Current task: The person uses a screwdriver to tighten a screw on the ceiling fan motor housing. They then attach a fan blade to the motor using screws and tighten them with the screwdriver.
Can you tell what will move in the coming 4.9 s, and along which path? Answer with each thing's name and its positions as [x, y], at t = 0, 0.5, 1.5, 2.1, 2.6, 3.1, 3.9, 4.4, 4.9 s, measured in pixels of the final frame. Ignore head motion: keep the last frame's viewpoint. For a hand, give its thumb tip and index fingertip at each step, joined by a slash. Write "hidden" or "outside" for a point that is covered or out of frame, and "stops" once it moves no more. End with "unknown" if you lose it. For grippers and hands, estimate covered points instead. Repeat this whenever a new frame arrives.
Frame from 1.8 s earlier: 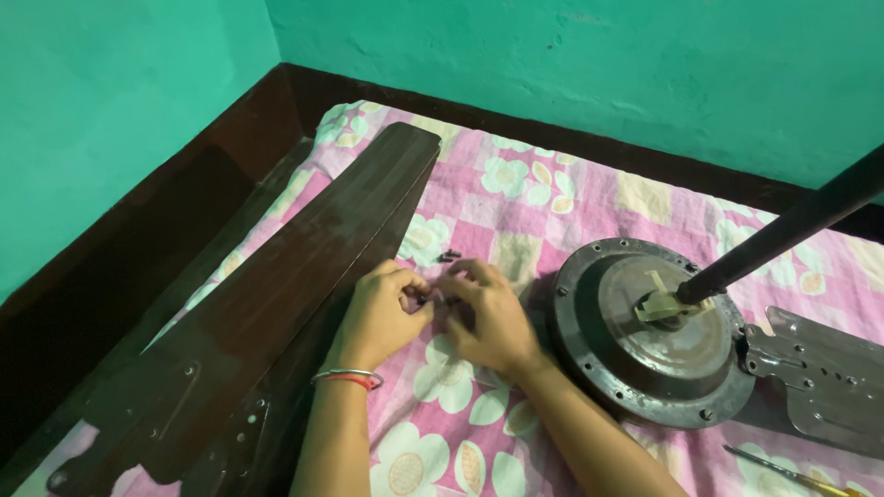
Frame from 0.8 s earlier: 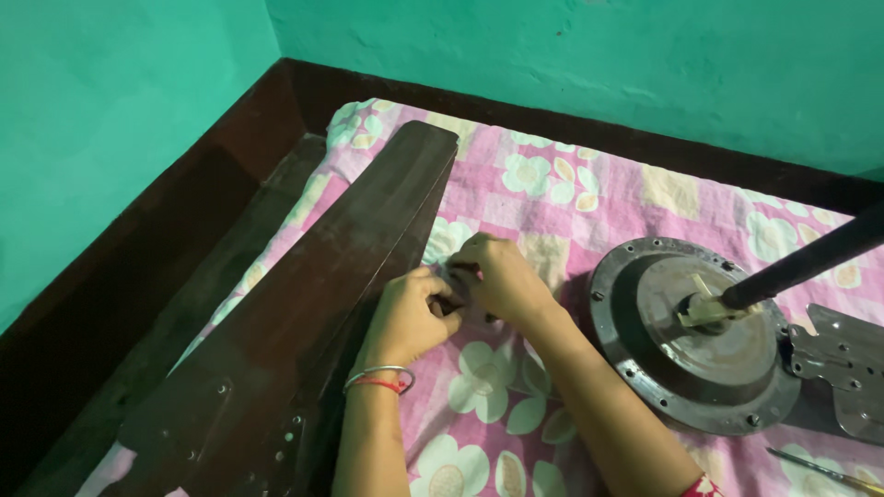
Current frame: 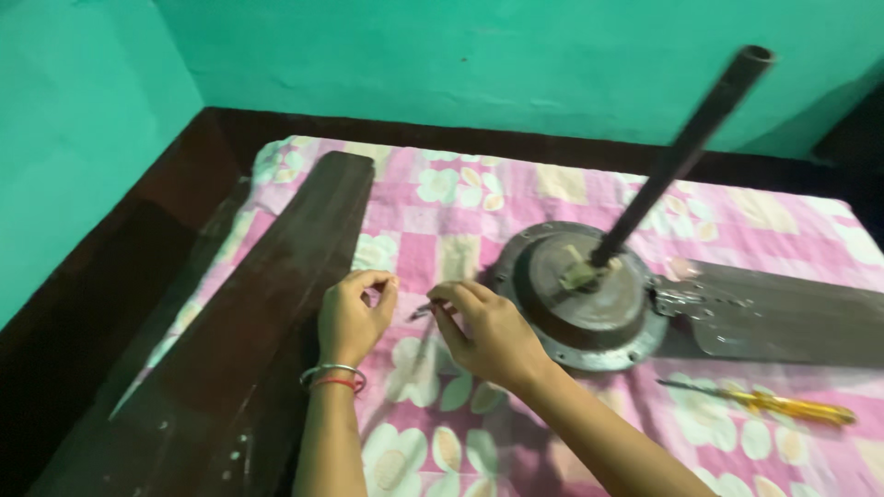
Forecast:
yellow-handled screwdriver: [767, 402] [767, 402] [702, 384] [598, 214] [554, 202] [547, 200] [558, 197] [569, 201] [605, 227]
small dark screw: [434, 302] [720, 338] [849, 343] [842, 334] [683, 292] [675, 286] [673, 289] [668, 287] [661, 288]
left hand: [394, 284]/[392, 278] [532, 325]/[527, 323] [779, 424]/[787, 411] [747, 274]/[727, 239] [697, 243]/[695, 131] [683, 235]/[656, 124] [688, 230]/[668, 118] [710, 242]/[697, 122] [753, 263]/[785, 157]
right hand: [440, 313]/[436, 295] [722, 346]/[721, 327] [839, 339]/[843, 327] [835, 340]/[837, 322] [680, 293]/[677, 273] [678, 291]/[671, 278] [678, 291]/[666, 282] [672, 291]/[662, 283] [659, 291]/[659, 278]

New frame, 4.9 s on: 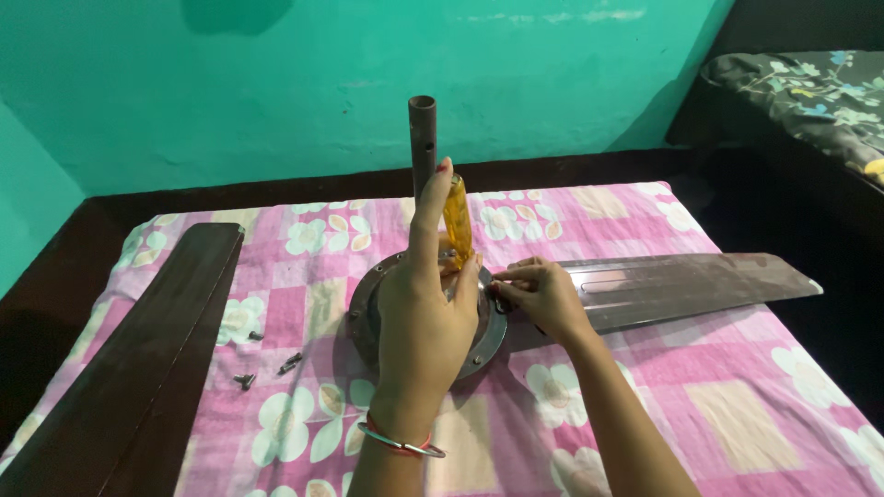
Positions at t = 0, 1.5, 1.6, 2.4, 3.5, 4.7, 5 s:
yellow-handled screwdriver: [460, 237] [505, 208] [504, 209] [522, 186] [524, 190] [518, 179] [521, 180]
left hand: [478, 256]/[438, 169] [521, 208]/[500, 132] [521, 209]/[500, 134] [527, 190]/[520, 119] [538, 175]/[530, 115] stops

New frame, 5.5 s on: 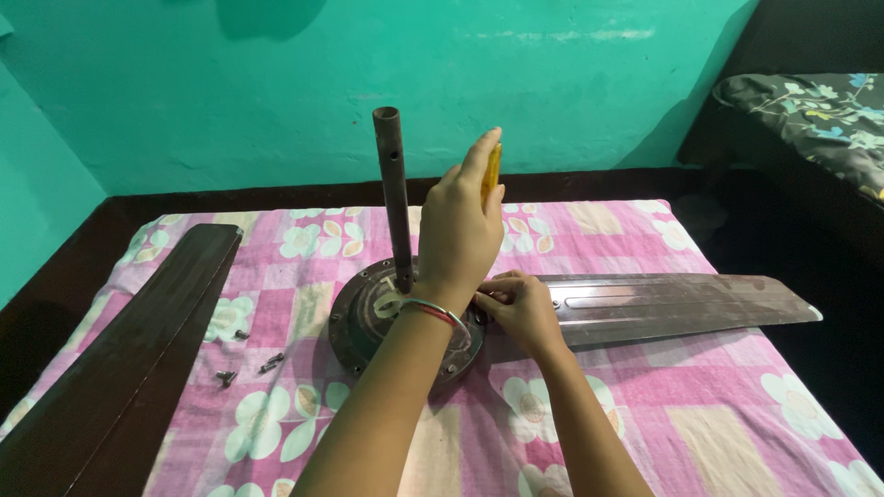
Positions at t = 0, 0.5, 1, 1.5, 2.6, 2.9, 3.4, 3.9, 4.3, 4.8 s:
yellow-handled screwdriver: [488, 196] [500, 196] [492, 190] [494, 191] [498, 185] [494, 188] [497, 179] [492, 179] [497, 182] [498, 189]
left hand: [505, 181]/[495, 119] [516, 189]/[502, 126] [511, 181]/[501, 127] [511, 180]/[509, 124] [515, 179]/[512, 131] [509, 186]/[501, 135] [507, 183]/[501, 125] [498, 185]/[492, 122] [504, 183]/[503, 124] [505, 190]/[506, 131]
right hand: [477, 299]/[477, 284] [484, 296]/[484, 282] [483, 298]/[478, 285] [483, 298]/[478, 286] [484, 299]/[478, 288] [483, 298]/[476, 286] [482, 299]/[478, 289] [484, 299]/[477, 288] [557, 271]/[561, 254] [612, 304]/[620, 308]

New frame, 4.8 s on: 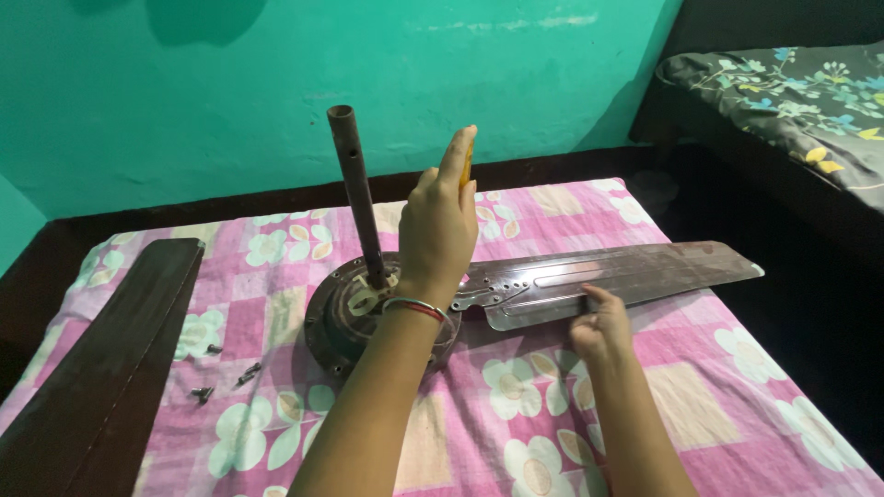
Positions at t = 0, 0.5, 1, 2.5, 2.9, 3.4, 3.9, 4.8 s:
brown fan blade with bracket: [612, 279] [623, 276] [648, 265] stops
left hand: [471, 183]/[466, 125] [472, 183]/[463, 126] [478, 184]/[469, 127] [475, 181]/[461, 126] [489, 182]/[477, 130] [479, 177]/[476, 129] [479, 171]/[471, 118] [472, 178]/[466, 124]
right hand: [585, 283]/[593, 287] [572, 284]/[568, 281] [569, 286]/[566, 283] [566, 289]/[582, 279] stops

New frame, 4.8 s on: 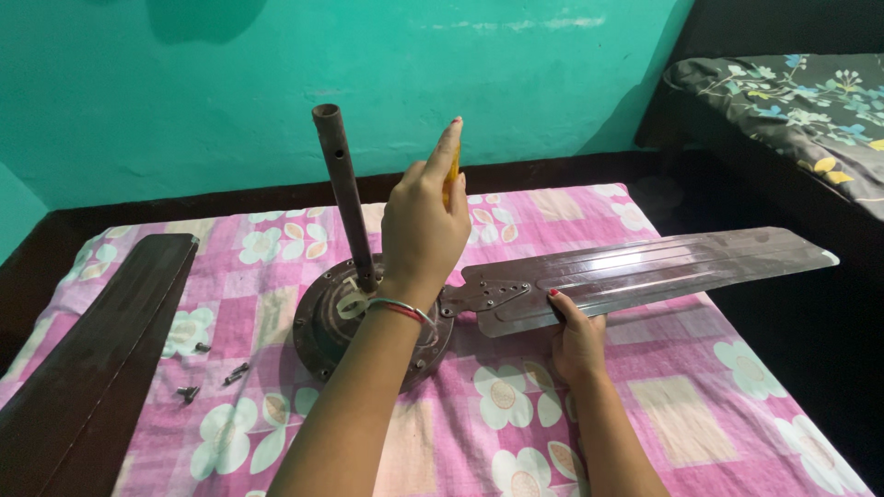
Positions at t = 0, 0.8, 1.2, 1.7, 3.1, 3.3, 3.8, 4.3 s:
yellow-handled screwdriver: [449, 193] [453, 192] [446, 192] [442, 184] [435, 194] [435, 181] [438, 188] [449, 190]
left hand: [461, 180]/[455, 125] [466, 177]/[464, 129] [459, 176]/[456, 129] [451, 174]/[438, 118] [456, 179]/[435, 130] [444, 172]/[431, 118] [448, 181]/[440, 121] [459, 179]/[452, 124]

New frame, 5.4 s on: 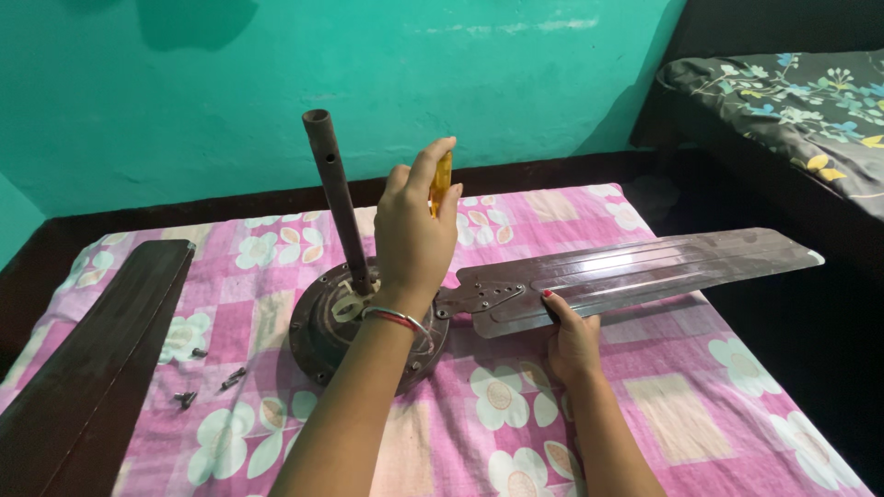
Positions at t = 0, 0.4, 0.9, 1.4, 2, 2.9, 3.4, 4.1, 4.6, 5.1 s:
yellow-handled screwdriver: [438, 202] [441, 200] [436, 189] [445, 196] [433, 199] [438, 198] [441, 195] [456, 197] [467, 195] [440, 202]
left hand: [457, 188]/[446, 138] [458, 189]/[451, 141] [446, 184]/[442, 131] [456, 183]/[452, 127] [452, 187]/[440, 143] [456, 185]/[450, 138] [459, 189]/[450, 137] [470, 195]/[457, 138] [474, 200]/[472, 140] [458, 193]/[442, 137]
right hand: [551, 296]/[562, 285] [550, 296]/[563, 284] [551, 294]/[557, 285] [550, 295]/[560, 285] [549, 295]/[557, 284] [551, 295]/[562, 283] [554, 294]/[560, 287] [531, 306]/[529, 301] [517, 306]/[519, 294] [517, 299]/[514, 292]

